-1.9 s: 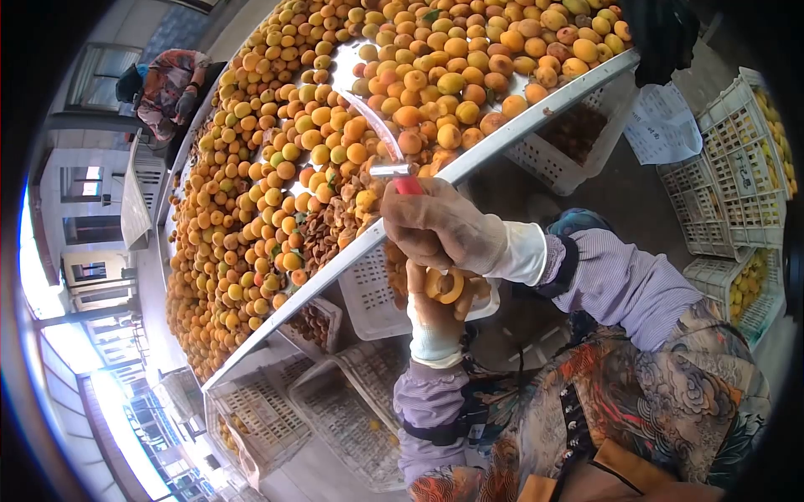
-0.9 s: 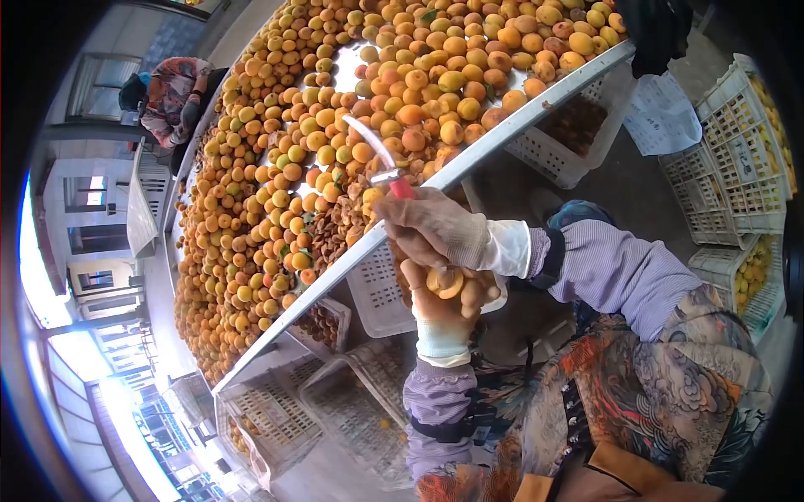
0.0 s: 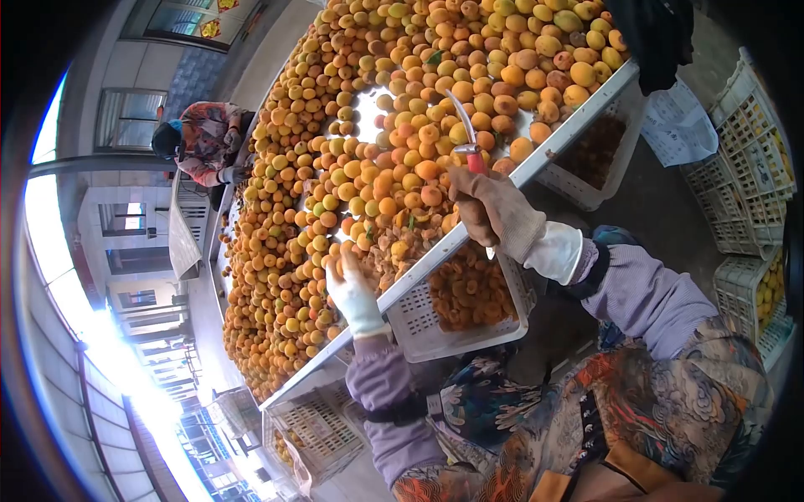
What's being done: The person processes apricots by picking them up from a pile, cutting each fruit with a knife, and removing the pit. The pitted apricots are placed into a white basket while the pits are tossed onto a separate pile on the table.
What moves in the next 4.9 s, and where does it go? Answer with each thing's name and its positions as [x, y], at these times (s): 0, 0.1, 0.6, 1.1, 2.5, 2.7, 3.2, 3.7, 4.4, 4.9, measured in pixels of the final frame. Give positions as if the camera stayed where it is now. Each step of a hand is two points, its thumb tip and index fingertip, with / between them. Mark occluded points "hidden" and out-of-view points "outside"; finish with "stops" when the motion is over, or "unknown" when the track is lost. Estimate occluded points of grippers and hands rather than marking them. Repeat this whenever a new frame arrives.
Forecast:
red-handled curved knife: [474, 154] [474, 155] [443, 212] [448, 214] [414, 288] [421, 233] [412, 295] [417, 296] [440, 307] [419, 318]
yellow-orange apricot: hidden hidden hidden [347, 189] [395, 291] [415, 291] [406, 303] [411, 304] [432, 317] [421, 321]
left hand: [340, 249]/[347, 254] [375, 273]/[377, 273] [349, 246]/[343, 242] [351, 182]/[337, 181] [379, 305]/[385, 271] [400, 306]/[413, 269] [389, 318]/[402, 279] [385, 307]/[414, 284] [404, 301]/[434, 302] [391, 310]/[416, 299]
right hand: [459, 169]/[462, 199] [462, 169]/[462, 197] [449, 226]/[450, 231] [459, 233]/[444, 224] [425, 296]/[427, 307] [426, 251]/[423, 275] [419, 299]/[442, 325] [421, 303]/[441, 323] [440, 315]/[461, 331] [425, 305]/[442, 342]

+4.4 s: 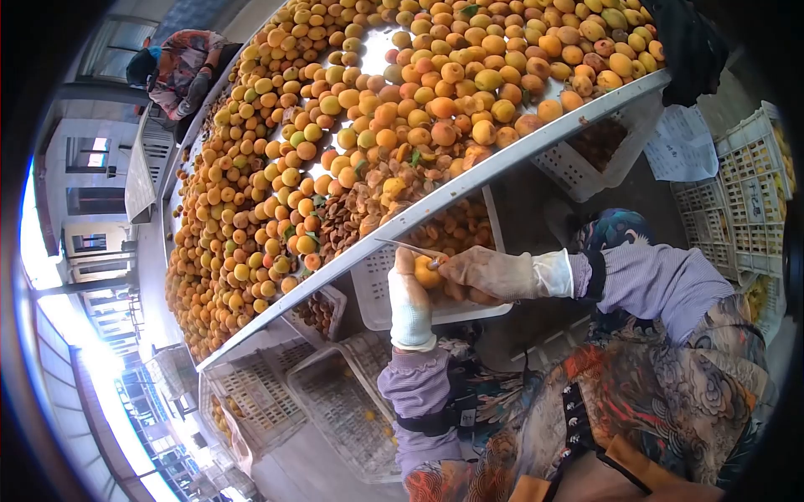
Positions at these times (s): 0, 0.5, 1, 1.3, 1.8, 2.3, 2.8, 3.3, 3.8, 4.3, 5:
red-handled curved knife: [441, 260] [426, 265] [427, 298] [429, 269] [430, 285] [432, 266] [432, 267] [430, 266] [434, 272] [436, 257] [415, 287]
yellow-orange apricot: [427, 271] [415, 275] [422, 270] [407, 264] [389, 261] [389, 244] [392, 242] [390, 245] [400, 247] [408, 244] [394, 265]
left hand: [396, 248]/[432, 254] [379, 256]/[412, 246] [391, 258]/[433, 257] [364, 257]/[407, 235] [350, 266]/[392, 232] [363, 264]/[373, 226] [369, 263]/[374, 221] [377, 262]/[376, 220] [390, 255]/[401, 228] [395, 247]/[410, 227] [371, 268]/[406, 248]
right hand: [443, 268]/[459, 293] [437, 249]/[452, 299] [445, 277]/[476, 327] [437, 250]/[468, 306] [444, 275]/[469, 313] [440, 253]/[460, 302] [440, 253]/[461, 301] [437, 257]/[459, 304] [435, 260]/[449, 301] [438, 262]/[433, 272] [418, 285]/[431, 310]

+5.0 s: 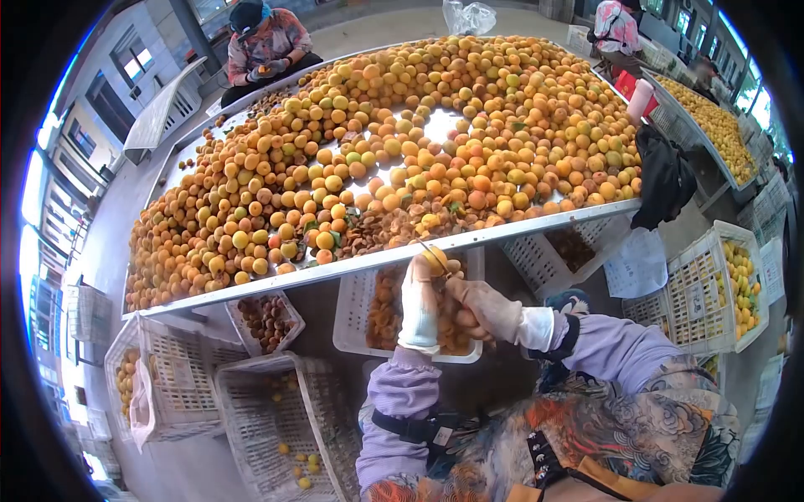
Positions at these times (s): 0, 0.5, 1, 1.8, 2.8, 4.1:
red-handled curved knife: [448, 280] [455, 282] [455, 280] [465, 251] [619, 201] [573, 234]
yellow-orange apricot: [432, 262] [439, 262] [446, 265] [415, 269] [434, 284] [543, 312]
left hand: [418, 255]/[442, 256] [423, 254]/[446, 257] [433, 254]/[451, 261] [404, 258]/[416, 258] [446, 292]/[443, 284] [531, 286]/[548, 299]
right hand: [455, 276]/[451, 305] [456, 283]/[454, 311] [459, 274]/[455, 301] [474, 256]/[471, 288] [625, 206]/[610, 217] [570, 241]/[560, 261]

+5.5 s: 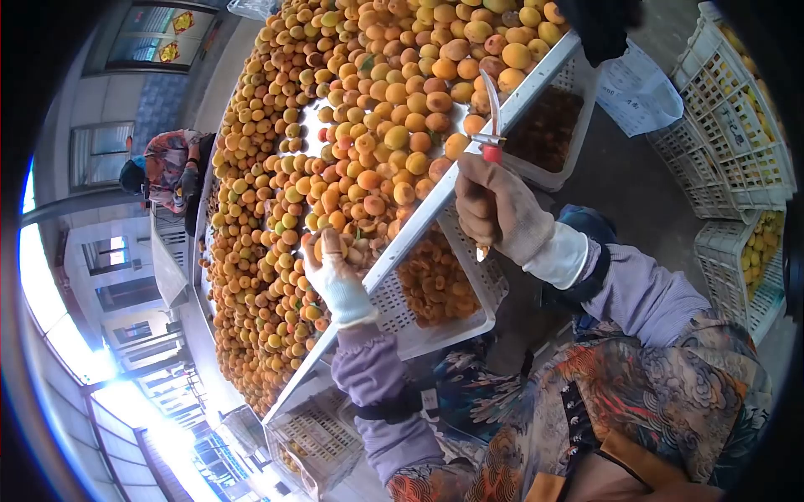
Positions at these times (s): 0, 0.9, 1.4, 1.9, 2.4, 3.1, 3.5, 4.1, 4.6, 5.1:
red-handled curved knife: [491, 144] [567, 94] [552, 93] [555, 100] [551, 143] [459, 206] [450, 214] [422, 243] [384, 318] [378, 323]
orange apricot: hidden hidden hidden hidden hidden hidden hidden [328, 241] [356, 305] [353, 310]
left hand: [323, 230]/[328, 228] [487, 186]/[485, 185] [471, 147]/[467, 144] [505, 179]/[497, 172] [463, 244]/[463, 238] [364, 249]/[348, 236] [334, 198]/[313, 191] [326, 250]/[315, 228] [350, 322]/[346, 291] [348, 326]/[345, 296]
right hand: [469, 157]/[479, 195] [564, 101]/[561, 137] [554, 98]/[546, 129] [565, 104]/[551, 135] [538, 135]/[532, 170] [455, 227]/[456, 239] [448, 234]/[450, 244] [423, 254]/[428, 273] [383, 315]/[403, 342] [377, 317]/[399, 346]

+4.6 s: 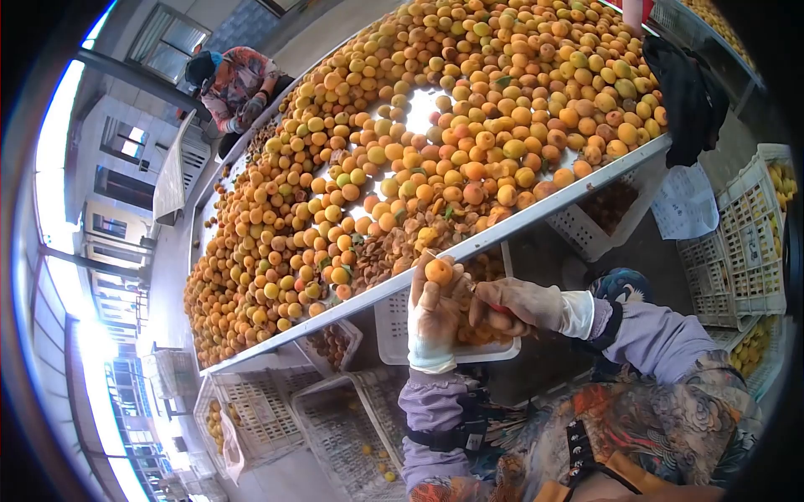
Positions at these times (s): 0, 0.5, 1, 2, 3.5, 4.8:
red-handled curved knife: [476, 290] [460, 296] [465, 296] [454, 309] [426, 319] [429, 322]
orange apricot: [438, 271] [427, 276] [436, 276] [430, 290] [416, 303] [396, 304]
left hand: [430, 285]/[428, 255] [418, 290]/[419, 262] [425, 288]/[428, 261] [421, 293]/[439, 280] [391, 304]/[424, 295] [371, 315]/[385, 299]
right hand: [482, 285]/[480, 323] [466, 287]/[467, 328] [469, 291]/[471, 331] [457, 306]/[460, 339] [431, 333]/[431, 332] [432, 318]/[432, 345]

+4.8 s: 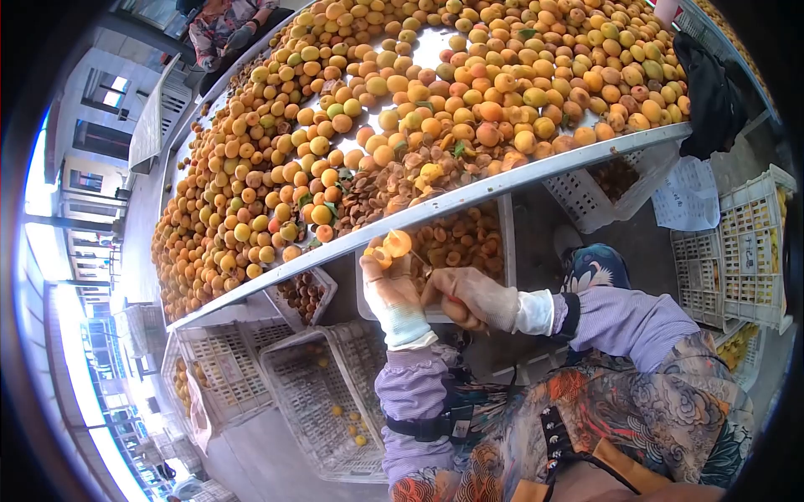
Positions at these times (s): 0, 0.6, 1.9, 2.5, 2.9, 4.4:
red-handled curved knife: [431, 272] [502, 155] [476, 213] [545, 136] [577, 129] [565, 142]
orange apricot: [389, 248] [449, 264] [485, 282] [470, 266] hidden hidden
left hand: [359, 260]/[376, 242] [419, 245]/[451, 238] [464, 249]/[481, 268] [452, 232]/[474, 236] [395, 141]/[385, 146] [405, 80]/[393, 69]
right hand: [436, 268]/[431, 300] [488, 171]/[477, 192] [459, 230]/[452, 245] [517, 143]/[504, 171] [558, 127]/[547, 156] [569, 143]/[552, 168]

